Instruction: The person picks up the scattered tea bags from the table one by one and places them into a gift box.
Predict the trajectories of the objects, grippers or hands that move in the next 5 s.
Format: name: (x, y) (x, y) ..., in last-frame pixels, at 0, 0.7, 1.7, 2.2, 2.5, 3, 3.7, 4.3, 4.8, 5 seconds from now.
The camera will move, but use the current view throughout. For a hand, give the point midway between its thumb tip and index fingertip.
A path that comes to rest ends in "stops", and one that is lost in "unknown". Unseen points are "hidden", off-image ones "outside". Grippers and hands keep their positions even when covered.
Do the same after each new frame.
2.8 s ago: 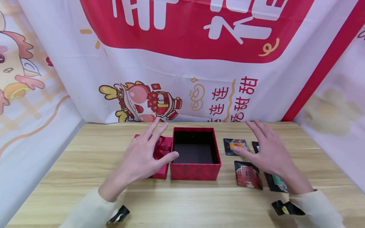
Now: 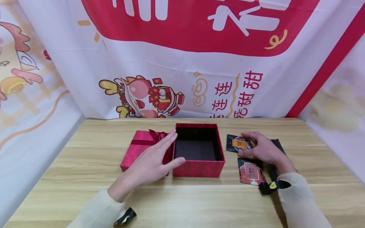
black tea bag with orange label: (239, 144) (239, 145) (238, 129) (235, 126) (223, 127) (207, 133) (200, 140) (198, 145) (193, 155) (193, 155)
right hand: (236, 142) (235, 143) (235, 129) (233, 125) (220, 127) (204, 133) (197, 140) (194, 144) (194, 145) (195, 142)

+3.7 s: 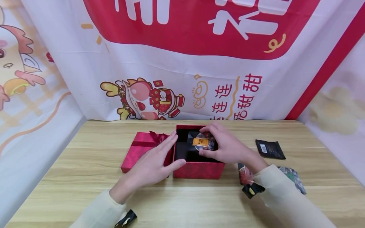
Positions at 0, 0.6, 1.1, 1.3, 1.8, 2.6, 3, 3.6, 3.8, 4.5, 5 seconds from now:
black tea bag with orange label: (201, 141) (198, 147) (194, 156) stops
right hand: (197, 141) (194, 146) (194, 147) (196, 144) (225, 134) (268, 138) (265, 144) stops

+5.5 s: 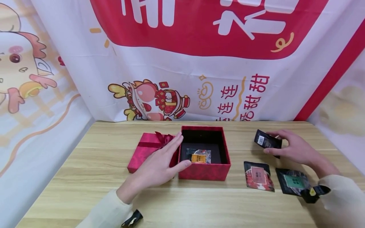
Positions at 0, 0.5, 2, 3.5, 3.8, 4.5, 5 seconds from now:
black tea bag with barcode: (268, 142) (252, 136) (208, 139) (205, 146) (204, 155) stops
right hand: (261, 141) (245, 135) (204, 139) (200, 146) (200, 146) (244, 143) (255, 154)

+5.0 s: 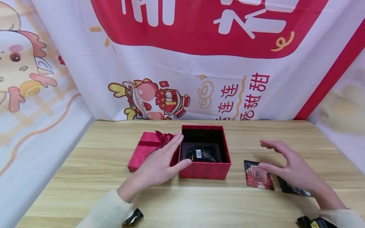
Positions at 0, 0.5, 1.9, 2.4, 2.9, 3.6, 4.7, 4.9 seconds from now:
tea bag with red label: (259, 175) (259, 175) (258, 174) (257, 174) (256, 168) (254, 157) (215, 137) (208, 139)
right hand: (255, 153) (255, 163) (254, 174) (254, 174) (252, 168) (252, 157) (213, 137) (207, 139)

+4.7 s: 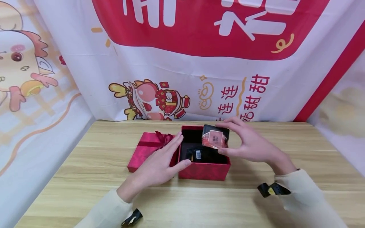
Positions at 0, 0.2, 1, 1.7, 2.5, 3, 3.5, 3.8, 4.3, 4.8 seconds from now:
tea bag with red label: (215, 138) (208, 140) (202, 150) (200, 156) stops
tea bag with green label: (297, 184) (297, 184) (297, 184) (297, 184) (297, 184) (297, 184) (294, 183) (293, 183) (287, 175) (265, 157)
right hand: (212, 138) (207, 140) (201, 148) (204, 145) (259, 154) (287, 173) (289, 180) (288, 181) (281, 173) (261, 156)

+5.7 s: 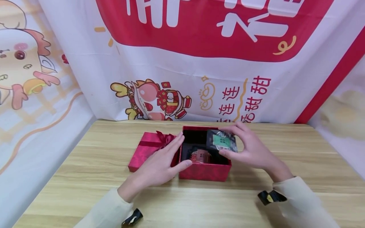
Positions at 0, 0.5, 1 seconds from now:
tea bag with green label: (222, 141) (207, 143) (205, 148)
right hand: (216, 140) (202, 143) (199, 147)

